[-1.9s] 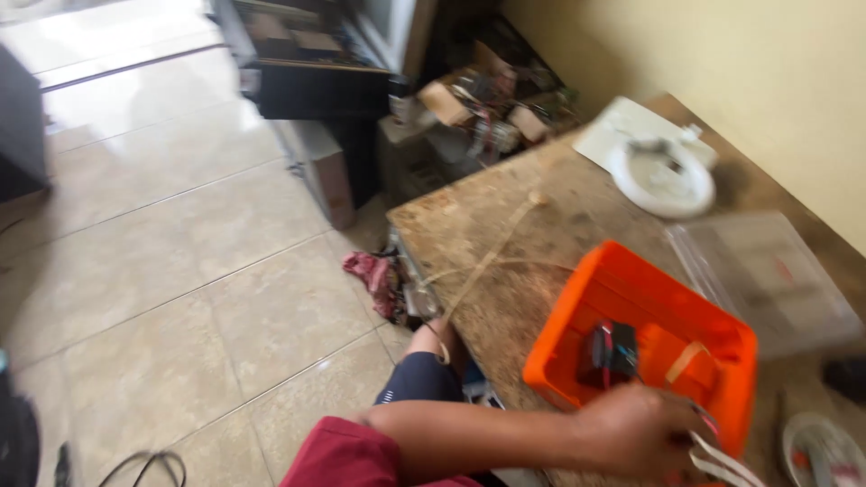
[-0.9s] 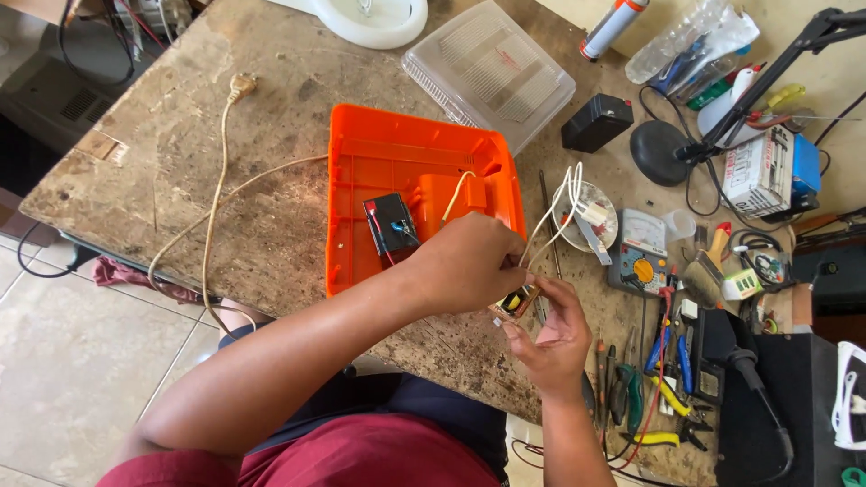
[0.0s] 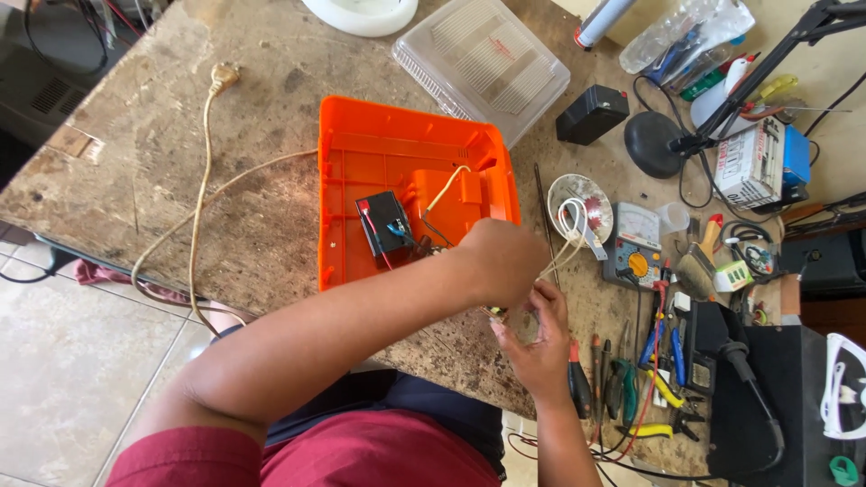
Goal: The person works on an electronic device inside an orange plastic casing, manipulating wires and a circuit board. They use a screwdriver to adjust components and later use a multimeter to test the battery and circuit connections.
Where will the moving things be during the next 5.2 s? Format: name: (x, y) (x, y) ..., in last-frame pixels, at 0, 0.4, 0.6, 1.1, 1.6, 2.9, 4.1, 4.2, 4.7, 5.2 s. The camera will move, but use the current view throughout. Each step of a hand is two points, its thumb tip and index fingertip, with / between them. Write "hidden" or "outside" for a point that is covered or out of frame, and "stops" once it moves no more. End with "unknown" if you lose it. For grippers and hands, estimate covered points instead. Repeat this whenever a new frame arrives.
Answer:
circuit board with white wires: (498, 308) (500, 296) (465, 280) (463, 267) stops
left hand: (515, 281)/(508, 278) (507, 275)/(509, 258) (432, 263)/(413, 205) (405, 284)/(351, 188) (382, 267)/(348, 181) stops
right hand: (495, 326)/(522, 290) (492, 324)/(516, 291) (493, 324)/(515, 288) (486, 350)/(511, 339) (480, 353)/(495, 353) stops

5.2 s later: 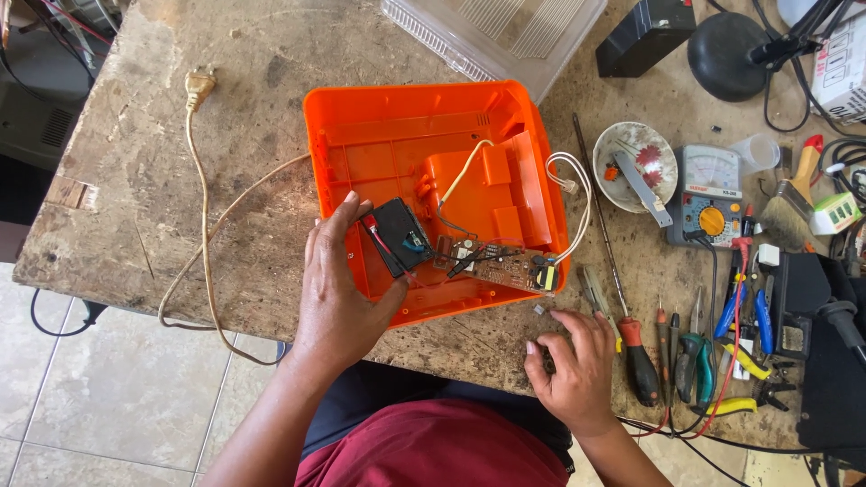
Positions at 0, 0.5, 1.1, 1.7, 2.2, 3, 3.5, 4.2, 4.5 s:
left hand: (403, 275)/(351, 202) (401, 280)/(346, 197) (402, 276)/(347, 198) (402, 278)/(347, 195) (402, 277)/(347, 195) (403, 278)/(347, 199) (409, 284)/(350, 197) (407, 286)/(339, 189) (395, 284)/(340, 160)

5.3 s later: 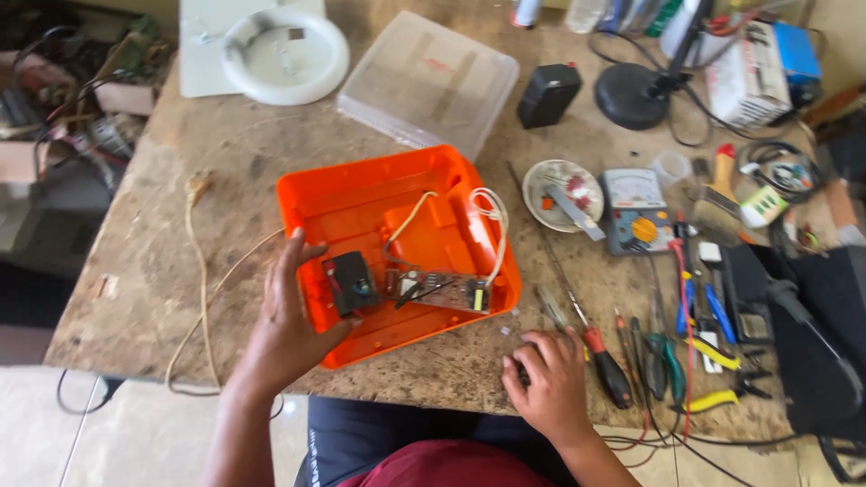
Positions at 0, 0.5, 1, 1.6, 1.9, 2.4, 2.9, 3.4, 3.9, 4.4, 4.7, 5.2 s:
grey analog multimeter: (637, 212) (637, 212) (637, 212) (638, 206) (665, 230) (668, 256) (684, 279) (691, 249) (663, 238) (659, 233) stops
left hand: (352, 324)/(298, 232) (354, 327)/(324, 255) unknown
right hand: (508, 360)/(517, 363) (513, 359)/(521, 363) (646, 318)/(669, 288) (609, 234)/(665, 195) (700, 240)/(691, 211) (706, 279)/(685, 252) (726, 305)/(703, 272) (653, 273)/(708, 241) (658, 275)/(661, 267) (672, 278)/(674, 269) (648, 258)/(650, 256) (662, 265)/(654, 263)

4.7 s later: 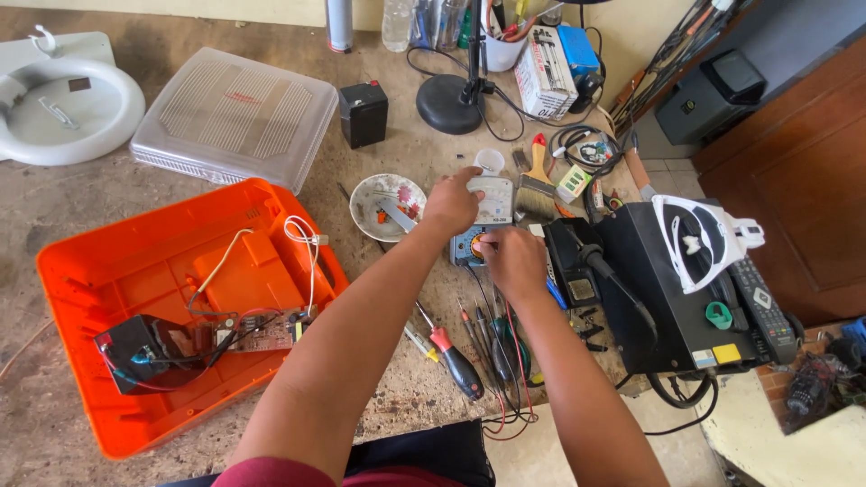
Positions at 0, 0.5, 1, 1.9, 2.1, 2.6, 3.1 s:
left hand: (481, 193)/(480, 171) (484, 194)/(482, 170) (483, 194)/(484, 173) (478, 196)/(468, 168) (458, 212)/(444, 186) (466, 392)/(466, 373) (471, 401)/(465, 370)
right hand: (480, 246)/(482, 244) (489, 251)/(484, 250) (489, 254)/(486, 249) (479, 245)/(481, 245) (512, 258)/(513, 249) (499, 404)/(528, 391) (497, 398)/(506, 387)

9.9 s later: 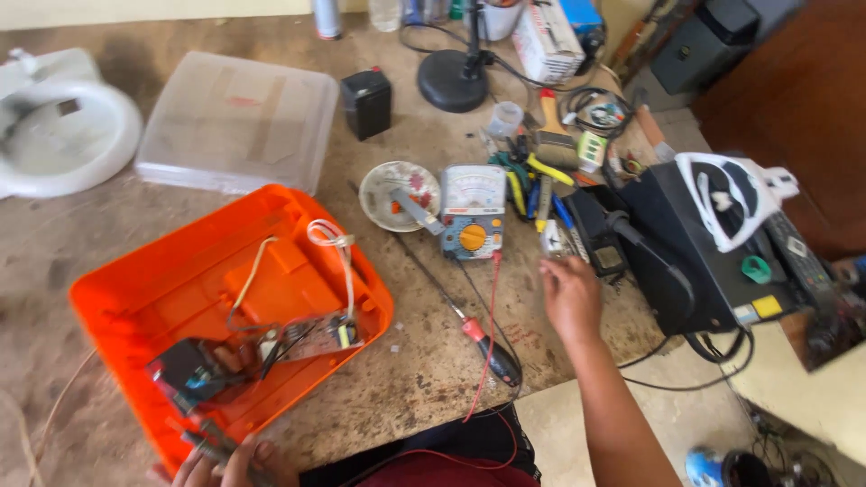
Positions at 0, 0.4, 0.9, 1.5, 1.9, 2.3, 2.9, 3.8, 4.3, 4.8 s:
test probe with red lead: (206, 448) (255, 430) (359, 428) (325, 371) (273, 357) (284, 355) (232, 452) (109, 469) (99, 475) (91, 467)
test probe with black lead: (227, 445) (260, 467) (331, 470) outside (78, 448) (84, 443) outside (263, 432) (294, 376) (283, 397)
left hand: (255, 442)/(250, 442) (302, 462)/(285, 449) (318, 470)/(331, 436) (105, 461)/(84, 461) (111, 420)/(110, 414) (118, 415)/(114, 410) (160, 468)/(168, 449) (135, 424)/(125, 407) (121, 425)/(103, 411) (121, 423)/(109, 406)
right hand: (546, 273)/(540, 264) (473, 308)/(473, 294) (371, 486)/(368, 461) (299, 376)/(300, 365) (225, 370)/(226, 357) (234, 367)/(237, 355) (254, 440)/(180, 429) (249, 410)/(210, 407) (258, 386)/(243, 366) (237, 402)/(227, 392)

